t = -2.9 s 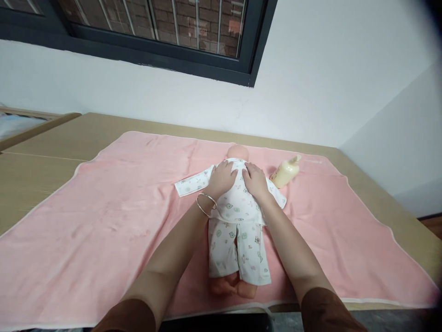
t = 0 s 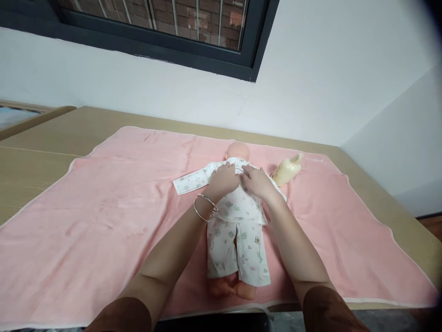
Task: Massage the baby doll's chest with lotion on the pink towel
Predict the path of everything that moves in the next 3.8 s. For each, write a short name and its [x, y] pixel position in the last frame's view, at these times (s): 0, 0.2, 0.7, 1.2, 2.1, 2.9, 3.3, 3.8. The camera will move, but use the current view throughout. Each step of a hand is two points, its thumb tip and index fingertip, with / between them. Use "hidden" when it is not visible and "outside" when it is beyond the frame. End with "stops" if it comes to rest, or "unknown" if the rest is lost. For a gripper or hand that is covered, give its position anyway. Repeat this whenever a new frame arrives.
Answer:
left hand: [237, 173]/[235, 168] [234, 167]/[232, 162] [235, 177]/[238, 170] [236, 173]/[234, 169] [232, 165]/[228, 159] [221, 161]/[228, 159] [222, 161]/[228, 159] unknown
right hand: [243, 174]/[238, 172] [243, 169]/[241, 164] [242, 173]/[240, 175] [243, 171]/[242, 169] [240, 170]/[248, 156] [234, 173]/[234, 162] [230, 176]/[230, 164] [285, 151]/[283, 138]

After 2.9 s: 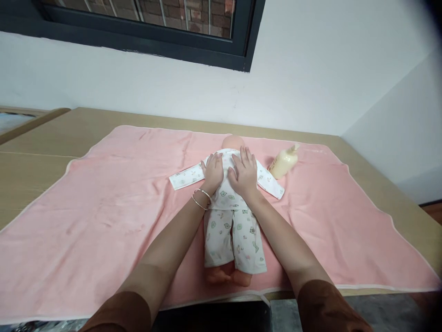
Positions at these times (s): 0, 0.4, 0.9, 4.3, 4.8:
right hand: [228, 167]/[229, 156] [226, 170]/[225, 158] [279, 142]/[277, 129] unknown

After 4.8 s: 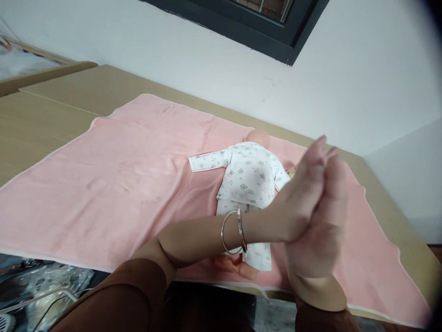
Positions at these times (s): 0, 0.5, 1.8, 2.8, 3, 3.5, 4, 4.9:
left hand: [329, 162]/[349, 131] [287, 137]/[316, 131] [260, 148]/[263, 149] [255, 145]/[258, 149] [255, 146]/[259, 151] [254, 154]/[253, 146] [253, 157]/[254, 149] [254, 161]/[257, 156]

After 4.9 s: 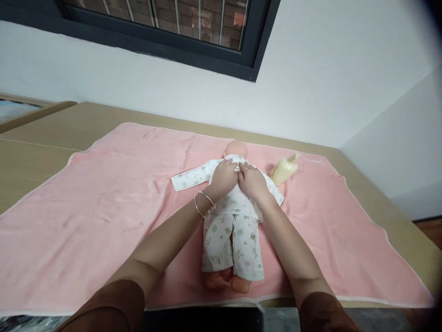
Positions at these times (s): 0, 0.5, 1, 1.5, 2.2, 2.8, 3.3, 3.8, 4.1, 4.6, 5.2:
left hand: [233, 171]/[236, 165] [234, 172]/[231, 168] [233, 167]/[229, 159] [234, 167]/[232, 162] [233, 167]/[232, 159] [233, 167]/[232, 159] [232, 169]/[229, 170] [232, 173]/[232, 173] [233, 167]/[228, 161] [232, 173]/[231, 178] [233, 168]/[229, 163]
right hand: [239, 170]/[238, 162] [239, 171]/[239, 162] [239, 168]/[244, 159] [238, 170]/[240, 160] [238, 170]/[240, 159] [239, 170]/[240, 159] [237, 172]/[238, 163] [237, 177]/[236, 165] [238, 169]/[239, 161] [240, 174]/[235, 176] [240, 169]/[238, 162]

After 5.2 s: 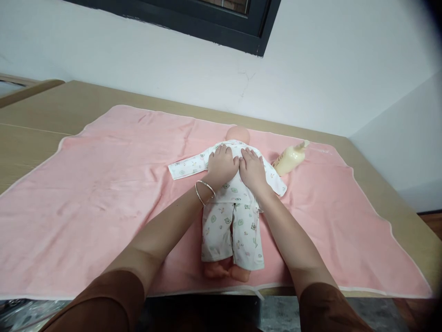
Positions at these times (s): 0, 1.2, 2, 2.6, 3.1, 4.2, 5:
left hand: [235, 157]/[230, 152] [235, 157]/[231, 147] [236, 162]/[235, 160] [236, 161]/[234, 157] [238, 161]/[231, 148] stops
right hand: [242, 158]/[240, 150] [242, 157]/[241, 149] [243, 161]/[241, 161] [243, 161]/[243, 157] [242, 158]/[246, 148] stops

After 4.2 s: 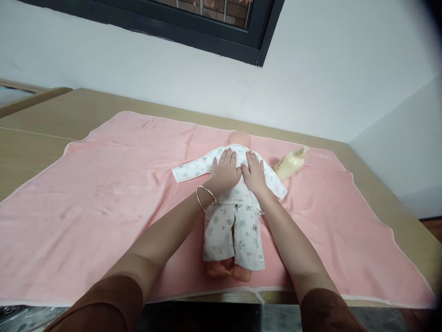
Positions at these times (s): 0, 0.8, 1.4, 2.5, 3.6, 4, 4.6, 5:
baby doll in white patterned pajamas: [235, 196] [236, 195] [236, 195] [236, 195] [243, 194] [247, 197] [254, 200] [254, 200]
left hand: [238, 166]/[234, 152] [238, 166]/[234, 152] [237, 163]/[235, 153] [235, 159]/[236, 153] [238, 162]/[236, 152] [243, 163]/[240, 153] [276, 151]/[291, 157] [249, 140]/[274, 144]
right hand: [243, 163]/[245, 152] [243, 163]/[245, 152] [241, 164]/[244, 152] [242, 164]/[242, 153] [295, 146]/[298, 131] unknown

